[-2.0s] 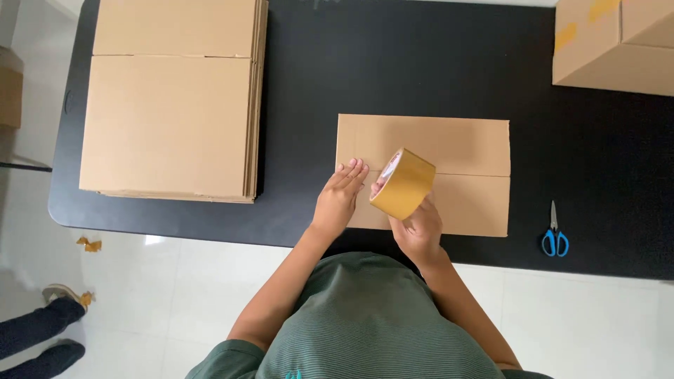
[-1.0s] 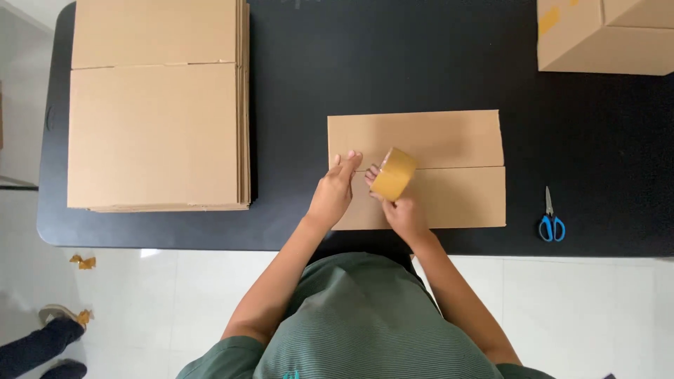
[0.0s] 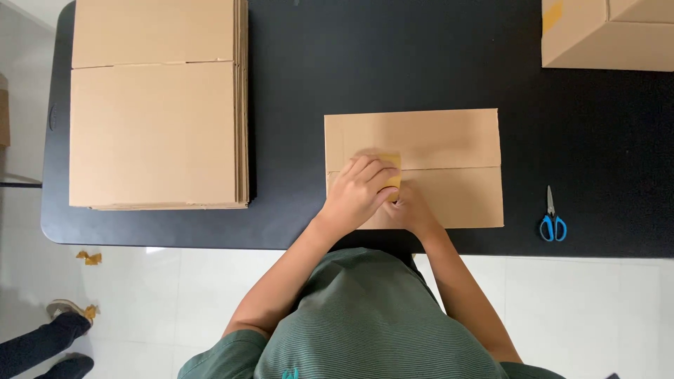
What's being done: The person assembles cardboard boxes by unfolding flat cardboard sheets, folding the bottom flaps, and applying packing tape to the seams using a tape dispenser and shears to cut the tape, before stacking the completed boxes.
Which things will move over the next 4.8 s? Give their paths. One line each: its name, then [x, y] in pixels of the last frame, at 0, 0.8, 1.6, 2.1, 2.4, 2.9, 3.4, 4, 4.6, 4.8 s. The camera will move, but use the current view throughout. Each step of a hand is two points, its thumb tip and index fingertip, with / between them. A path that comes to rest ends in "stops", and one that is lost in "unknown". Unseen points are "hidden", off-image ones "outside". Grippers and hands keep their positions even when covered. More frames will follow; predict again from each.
roll of tan packing tape: [386, 177] [386, 177] [388, 179] [386, 175] [388, 176] [402, 175] stops
left hand: [396, 187]/[394, 174] [395, 187]/[393, 176] [390, 173]/[390, 169] [382, 178]/[395, 176] [391, 176]/[389, 176] [311, 160]/[313, 163] [301, 171]/[301, 177] [299, 169]/[300, 174] [319, 171]/[321, 175] [326, 173]/[320, 173]
right hand: [388, 195]/[393, 207] [389, 197]/[391, 202] [389, 195]/[390, 201] [385, 195]/[390, 201] [388, 198]/[388, 196] [408, 188]/[419, 161] [421, 171]/[418, 155] [417, 169]/[411, 156] stops

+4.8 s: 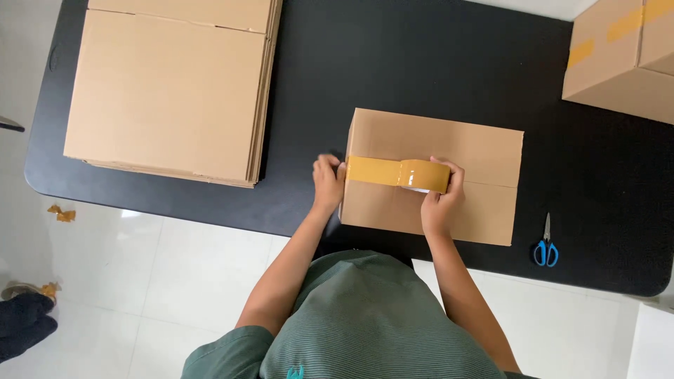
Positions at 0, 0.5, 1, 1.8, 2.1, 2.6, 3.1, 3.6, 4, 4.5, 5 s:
roll of tan packing tape: [425, 176] [426, 178] [429, 177] [554, 198] [538, 197] [523, 197] [514, 196] [481, 187] [469, 186] [458, 174] [551, 174]
assembled cardboard box: [433, 177] [433, 177] [433, 177] [433, 177] [433, 177] [433, 177] [433, 177] [412, 177] [389, 176] [373, 166] [547, 184]
left hand: [343, 164]/[337, 163] [376, 193]/[336, 158] [378, 203]/[393, 132] [376, 201]/[396, 131] [381, 199]/[394, 135] [494, 213]/[459, 170] [571, 246]/[561, 203] [398, 174]/[361, 158] [365, 174]/[318, 160] [343, 172]/[295, 158] [535, 227]/[491, 151]
right hand: [443, 177]/[441, 164] [445, 178]/[443, 164] [448, 185]/[446, 160] [567, 198]/[574, 187] [550, 199]/[557, 187] [528, 203]/[536, 187] [515, 201]/[523, 187] [483, 190]/[458, 188] [469, 190]/[454, 184] [455, 175]/[444, 178] [580, 189]/[574, 190]

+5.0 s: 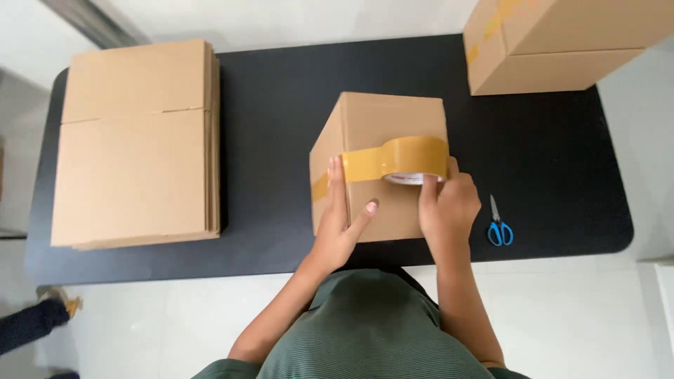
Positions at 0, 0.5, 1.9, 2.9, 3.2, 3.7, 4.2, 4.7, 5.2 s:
roll of tan packing tape: [415, 160] [408, 156] [413, 156] [431, 138] [455, 132] [455, 131] [454, 129] [460, 120] [459, 118]
blue-handled scissors: [497, 223] [497, 223] [458, 255] [469, 148] [489, 140] [489, 140] [492, 132] [458, 216] [424, 175]
assembled cardboard box: [379, 168] [420, 160] [426, 165] [399, 160] [409, 161] [416, 153] stops
left hand: [375, 203]/[338, 154] [415, 195]/[369, 130] [427, 158]/[423, 111] [420, 212]/[358, 132] [423, 209]/[355, 138] [453, 203]/[387, 150] [430, 136]/[427, 100] [441, 123]/[449, 127] [436, 126]/[452, 119]
right hand: [434, 166]/[442, 168] [428, 166]/[453, 147] [448, 281]/[455, 238] [457, 144]/[475, 133] [469, 123]/[495, 131] [476, 138]/[497, 129] [474, 131]/[500, 123] [450, 231]/[462, 235] [420, 183]/[429, 199]

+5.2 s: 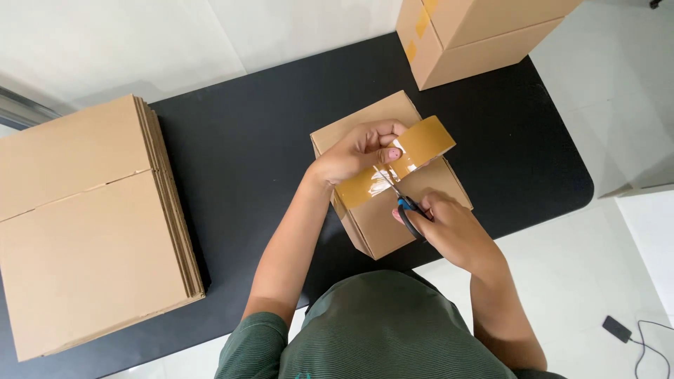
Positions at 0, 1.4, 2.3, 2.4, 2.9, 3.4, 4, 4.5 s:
roll of tan packing tape: [424, 143] [474, 153] [441, 205] [445, 203] [451, 208] stops
blue-handled scissors: [402, 200] [451, 196] [459, 207] [460, 205] [467, 209] stops
left hand: [403, 155]/[417, 144] [457, 196]/[461, 169] [445, 222]/[452, 217] [451, 217]/[459, 210] [411, 234]/[413, 221] [370, 221]/[344, 188] [377, 226]/[353, 185] [380, 227]/[352, 185]
right hand: [402, 213]/[413, 221] [450, 198]/[466, 195] [465, 222]/[468, 211] [468, 224]/[468, 216] [407, 196]/[413, 171] [370, 190]/[379, 182] [371, 179]/[381, 163] [379, 173]/[383, 156]

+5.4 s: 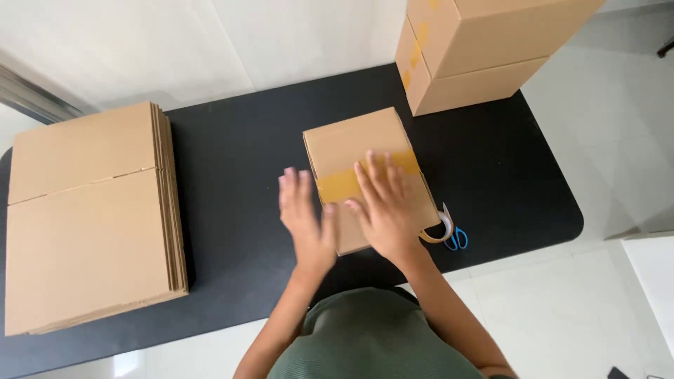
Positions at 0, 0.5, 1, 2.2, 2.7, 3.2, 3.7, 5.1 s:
assembled cardboard box: [370, 180] [367, 180] [416, 169] outside outside outside outside hidden
left hand: [331, 206]/[306, 172] [325, 214]/[327, 207] [349, 211]/[353, 215] outside outside outside [523, 60]/[533, 42] [303, 275]/[303, 263]
right hand: [347, 201]/[356, 163] [388, 171]/[404, 131] [475, 161]/[469, 142] outside outside outside [645, 8]/outside [313, 252]/[303, 255]

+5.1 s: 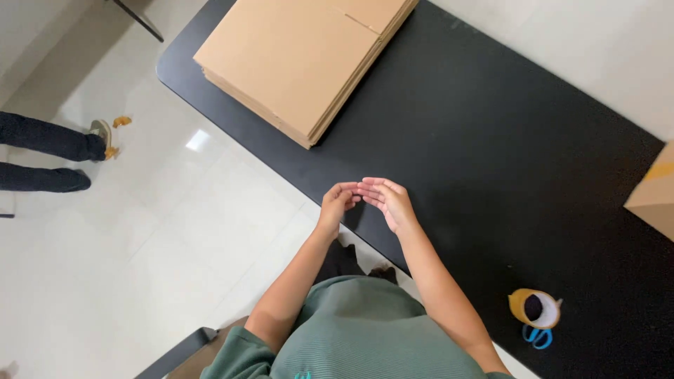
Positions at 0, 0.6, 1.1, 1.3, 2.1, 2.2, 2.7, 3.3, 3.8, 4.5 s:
foldable cardboard box blank: [311, 42] [311, 42] [303, 22] [306, 6] [502, 98] [508, 113] [515, 143] [531, 175] [513, 191] [503, 180]
left hand: [349, 193]/[357, 185] [305, 140]/[304, 137] [306, 125]/[314, 127] [308, 117]/[315, 118] [428, 252]/[478, 223] [440, 267]/[489, 232] [466, 270]/[475, 228] [554, 325]/[539, 312] [597, 326]/[570, 324] [336, 137]/[369, 88]
right hand: [373, 186]/[364, 180] [324, 144]/[320, 138] [324, 120]/[326, 130] [328, 109]/[334, 112] [435, 218]/[439, 228] [442, 229]/[449, 239] [451, 265]/[478, 238] [613, 327]/[580, 291] [662, 320]/[611, 304] [634, 295]/[614, 265]

